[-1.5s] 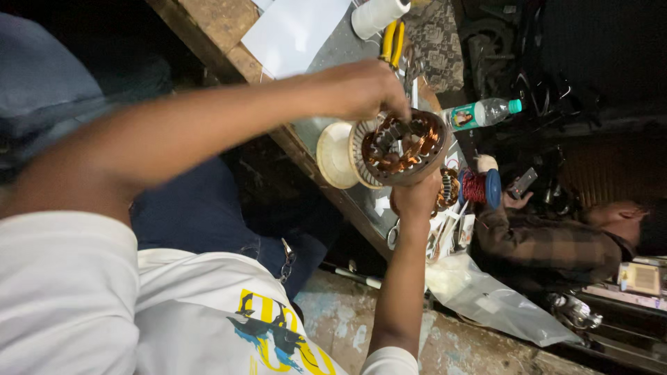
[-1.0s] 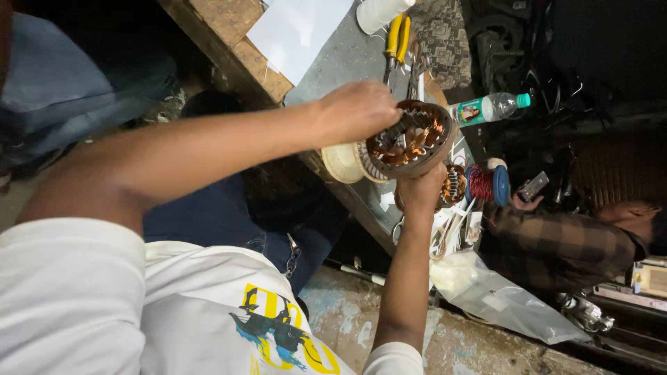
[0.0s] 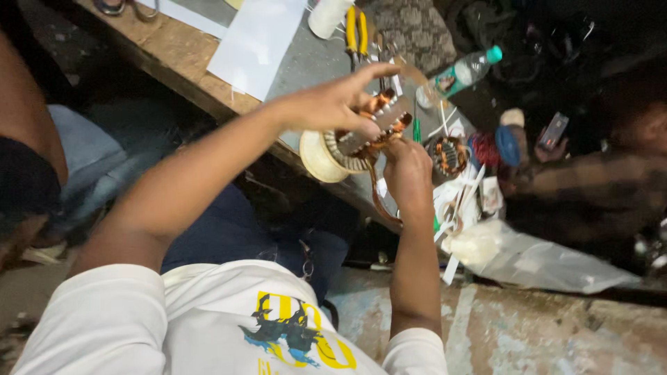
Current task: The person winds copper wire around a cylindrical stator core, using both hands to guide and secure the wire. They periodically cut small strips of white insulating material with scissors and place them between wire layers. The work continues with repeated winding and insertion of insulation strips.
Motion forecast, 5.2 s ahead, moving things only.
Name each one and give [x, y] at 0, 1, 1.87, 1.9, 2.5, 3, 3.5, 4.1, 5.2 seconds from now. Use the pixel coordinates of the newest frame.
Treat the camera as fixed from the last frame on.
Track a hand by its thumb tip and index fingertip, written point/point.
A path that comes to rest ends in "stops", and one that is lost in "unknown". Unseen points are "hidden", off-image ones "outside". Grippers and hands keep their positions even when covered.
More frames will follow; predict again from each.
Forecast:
stator core with copper windings: [375, 123] [394, 112] [376, 115] [376, 115] [376, 115] [376, 115] [376, 115] [376, 115] [376, 122]
loop of bundled copper wire: [381, 198] [395, 179] [380, 162] [380, 162] [378, 157] [384, 162] [378, 164] [375, 165] [381, 147]
left hand: [377, 136]/[398, 64] [414, 117]/[419, 81] [378, 177]/[382, 170] [375, 174]/[378, 167] [369, 77]/[368, 83] [375, 181]/[383, 159] [368, 165]/[381, 157] [369, 167]/[383, 156] [356, 120]/[359, 113]
right hand: [390, 147]/[385, 140] [424, 221]/[418, 211] [406, 153]/[408, 139] [398, 153]/[399, 135] [375, 153]/[380, 148] [379, 156]/[382, 145] [370, 166]/[379, 147] [373, 159]/[378, 149] [379, 148]/[384, 142]

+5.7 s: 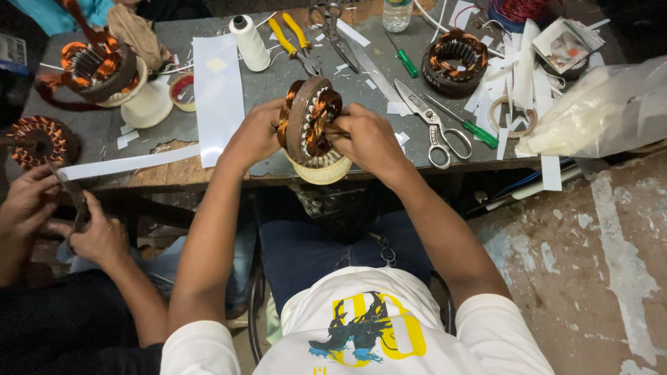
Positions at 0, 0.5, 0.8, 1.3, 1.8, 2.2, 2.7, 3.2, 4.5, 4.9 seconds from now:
stator core with copper windings: [310, 120] [309, 119] [312, 122] [310, 118] [301, 123] stops
loop of bundled copper wire: [337, 130] [336, 128] [342, 133] [352, 146] [352, 146] [352, 146] [352, 146] [341, 134] [334, 124] [331, 123]
small white insulation piece: hidden hidden hidden hidden [368, 189] [341, 206] [328, 211] hidden hidden hidden
left hand: [299, 132]/[303, 120] [302, 130]/[307, 114] [297, 136]/[306, 122] [275, 139]/[290, 111] [334, 223]/[335, 210] [334, 210]/[337, 195] [322, 210]/[325, 207] [274, 137]/[275, 119] [283, 138]/[283, 130] [285, 137]/[284, 129]
right hand: [332, 139]/[331, 130] [333, 137]/[335, 129] [335, 140]/[335, 131] [408, 122]/[407, 114] [373, 194]/[373, 187] [345, 212]/[343, 197] [334, 209]/[334, 205] [323, 143]/[324, 136] [318, 142]/[320, 133] [316, 142]/[318, 132]

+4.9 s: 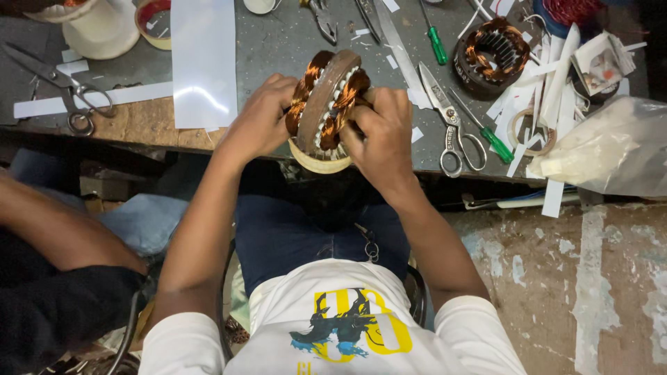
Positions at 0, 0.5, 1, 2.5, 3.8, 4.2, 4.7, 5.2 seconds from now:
loop of bundled copper wire: [363, 102] [365, 104] [361, 110] [362, 114] [364, 127] [368, 126] [369, 125] [357, 145]
left hand: [308, 112]/[308, 102] [307, 112]/[308, 101] [306, 114]/[314, 105] [297, 119]/[320, 107] [307, 95]/[312, 82] [303, 89]/[312, 74] [316, 81]/[312, 74] [313, 86]/[319, 70]
right hand: [345, 125]/[351, 115] [346, 125]/[349, 114] [346, 128]/[349, 119] [360, 132]/[356, 125] [359, 111]/[359, 106] [354, 119]/[361, 107] [339, 95]/[348, 54] [358, 111]/[355, 93]

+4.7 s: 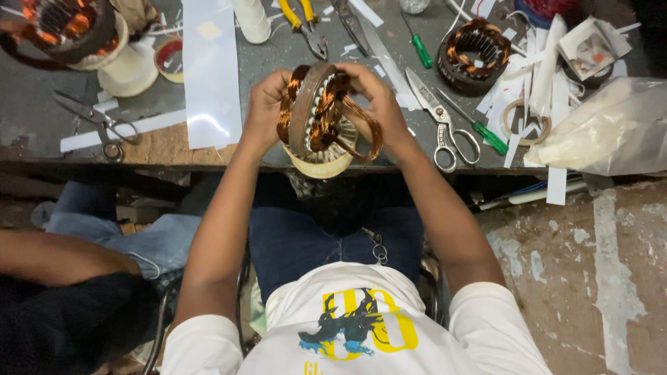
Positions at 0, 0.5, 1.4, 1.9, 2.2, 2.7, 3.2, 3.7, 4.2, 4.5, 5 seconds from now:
loop of bundled copper wire: [361, 131] [350, 150] [354, 136] [370, 141] [370, 141] [370, 141] [370, 141] [368, 136] [361, 139] [356, 142] [354, 146]
left hand: [310, 97]/[305, 91] [309, 102]/[312, 87] [313, 99]/[312, 82] [299, 103]/[308, 87] [301, 112]/[310, 98] [294, 105]/[309, 97] [306, 106]/[313, 103] [312, 103]/[302, 101] [312, 99]/[300, 97] [307, 105]/[302, 99] [306, 107]/[304, 95]
right hand: [330, 106]/[334, 69] [349, 119]/[345, 103] [351, 112]/[353, 109] [378, 83]/[375, 65] [347, 107]/[349, 63] [346, 108]/[343, 61] [337, 100]/[343, 63] [361, 108]/[357, 92] [343, 103]/[346, 105] stops

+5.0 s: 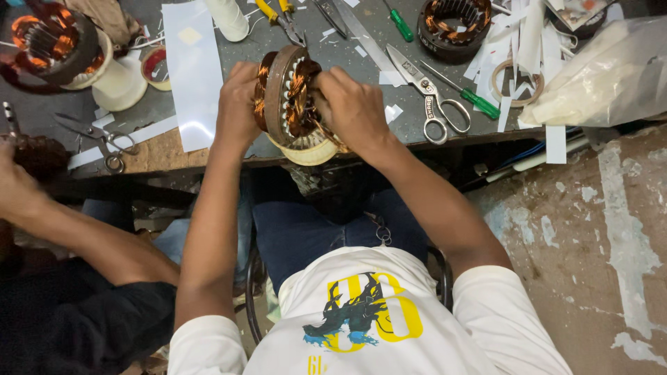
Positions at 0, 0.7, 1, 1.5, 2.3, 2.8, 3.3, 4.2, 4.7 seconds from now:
small white insulation piece: hidden hidden hidden hidden [381, 122] [352, 183] [341, 185] hidden hidden
left hand: [280, 100]/[275, 88] [282, 101]/[274, 93] [279, 96]/[272, 92] [279, 80]/[282, 88] [285, 181]/[280, 171] [335, 196]/[330, 176] [333, 192]/[336, 177] [267, 87]/[248, 57] [284, 91]/[275, 51]
right hand: [318, 94]/[324, 92] [318, 94]/[321, 99] [318, 97]/[327, 97] [319, 96]/[326, 97] [370, 139]/[373, 104] [359, 178]/[360, 175] [345, 190]/[344, 179] [314, 93]/[312, 91] [317, 92]/[318, 91]

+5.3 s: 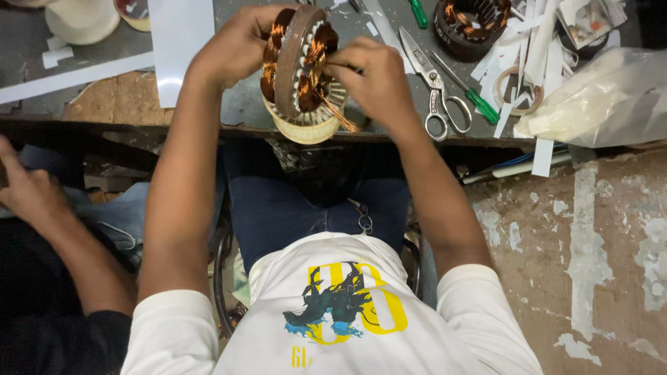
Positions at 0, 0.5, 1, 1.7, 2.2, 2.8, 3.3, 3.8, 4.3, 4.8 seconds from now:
stator core with copper windings: [299, 63] [301, 62] [301, 60] [304, 62] [302, 53] [297, 46] [294, 52] stops
left hand: [298, 51]/[314, 24] [298, 52]/[313, 30] [290, 49]/[311, 28] [247, 37]/outside [325, 95]/[259, 44] [307, 81]/[267, 45] [292, 130]/[296, 123] [323, 138]/[329, 131] [323, 147]/[330, 137] [324, 152]/[330, 141]
right hand: [331, 64]/[329, 63] [327, 63]/[339, 59] [315, 65]/[317, 24] [345, 80]/[351, 50] [345, 107]/[336, 92] [359, 106]/[356, 107] [370, 129]/[355, 134] [390, 106]/[390, 104] [381, 119]/[364, 112] [387, 134]/[355, 123]

